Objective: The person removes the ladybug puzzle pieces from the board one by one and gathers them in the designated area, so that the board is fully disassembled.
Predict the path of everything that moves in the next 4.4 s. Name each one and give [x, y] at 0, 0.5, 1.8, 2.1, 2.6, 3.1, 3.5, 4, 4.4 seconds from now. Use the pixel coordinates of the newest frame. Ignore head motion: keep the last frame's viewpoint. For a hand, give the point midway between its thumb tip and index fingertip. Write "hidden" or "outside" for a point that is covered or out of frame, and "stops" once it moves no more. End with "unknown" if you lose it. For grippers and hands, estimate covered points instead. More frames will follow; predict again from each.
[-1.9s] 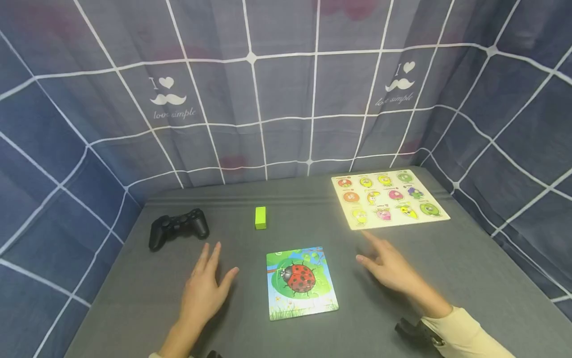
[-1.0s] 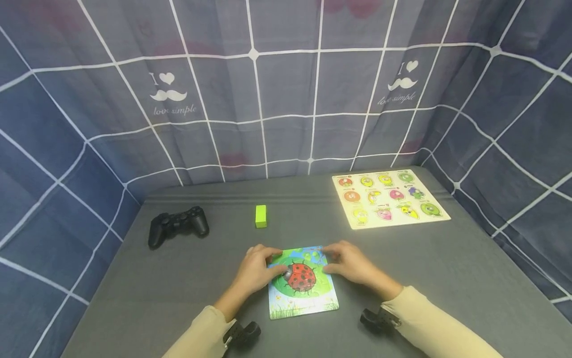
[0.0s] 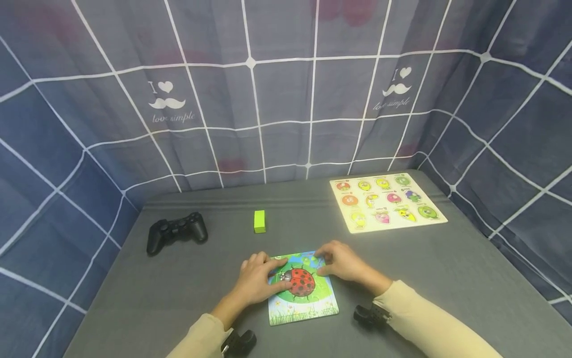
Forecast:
ladybug puzzle board: [302, 287] [302, 287] [294, 295] stops
blue and green corner puzzle piece: [313, 263] [313, 263] [313, 263] [313, 263] [307, 272] [306, 272] [307, 272] [309, 272] [314, 269]
left hand: [287, 275] [286, 278] [279, 284] stops
right hand: [315, 268] [314, 269] [308, 279] [305, 274] [305, 275] [304, 275] [306, 274] [304, 274] [314, 269]

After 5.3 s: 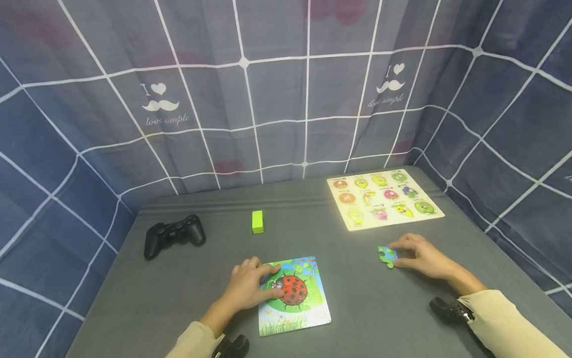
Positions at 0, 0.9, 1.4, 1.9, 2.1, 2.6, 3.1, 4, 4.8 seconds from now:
right hand: [392, 258] [392, 253] [391, 255] [362, 255] [326, 264] [291, 278] stops

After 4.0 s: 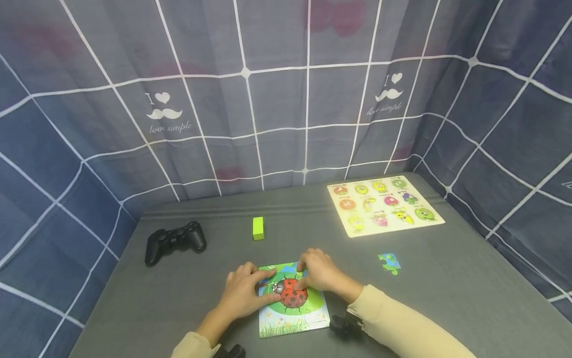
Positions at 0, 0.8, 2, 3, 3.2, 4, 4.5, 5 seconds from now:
blue, green and red edge puzzle piece: [290, 273] [290, 273] [291, 272] [380, 263] [367, 265] stops
right hand: [295, 285] [294, 282] [295, 277] [387, 268] [373, 270] [368, 268] stops

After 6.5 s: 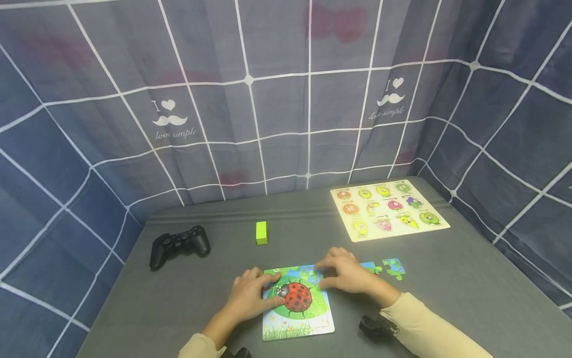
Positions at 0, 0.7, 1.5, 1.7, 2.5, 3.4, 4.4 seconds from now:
right hand: [316, 281] [283, 292] [280, 295] [281, 295] [281, 296] [277, 291] [278, 292]

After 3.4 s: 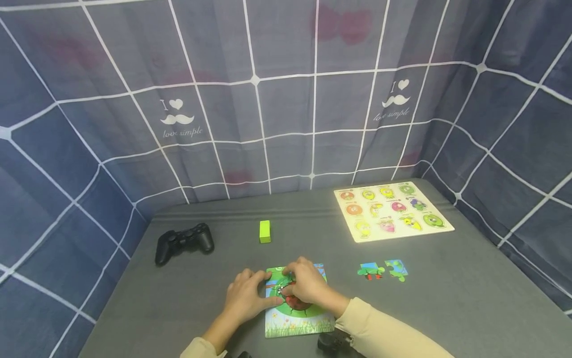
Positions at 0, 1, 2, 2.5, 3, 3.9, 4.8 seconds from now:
green corner puzzle piece with ladybug eyes: [281, 278] [280, 280] [343, 265] [367, 268] [344, 273] [342, 278] [341, 278]
right hand: [280, 289] [281, 290] [344, 272] [370, 273] [347, 276] [345, 280] [344, 281]

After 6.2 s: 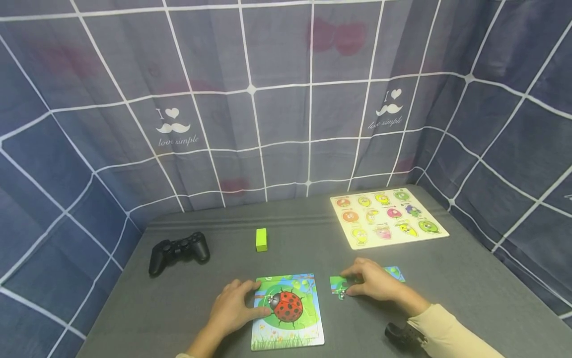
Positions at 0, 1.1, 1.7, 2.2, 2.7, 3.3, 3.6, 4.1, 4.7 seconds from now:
left hand: [262, 303] [263, 303] [278, 312] [286, 316] stops
right hand: [342, 287] [304, 305] [303, 312] [305, 311] [306, 312] [305, 311] [305, 310] [305, 311] [305, 306]

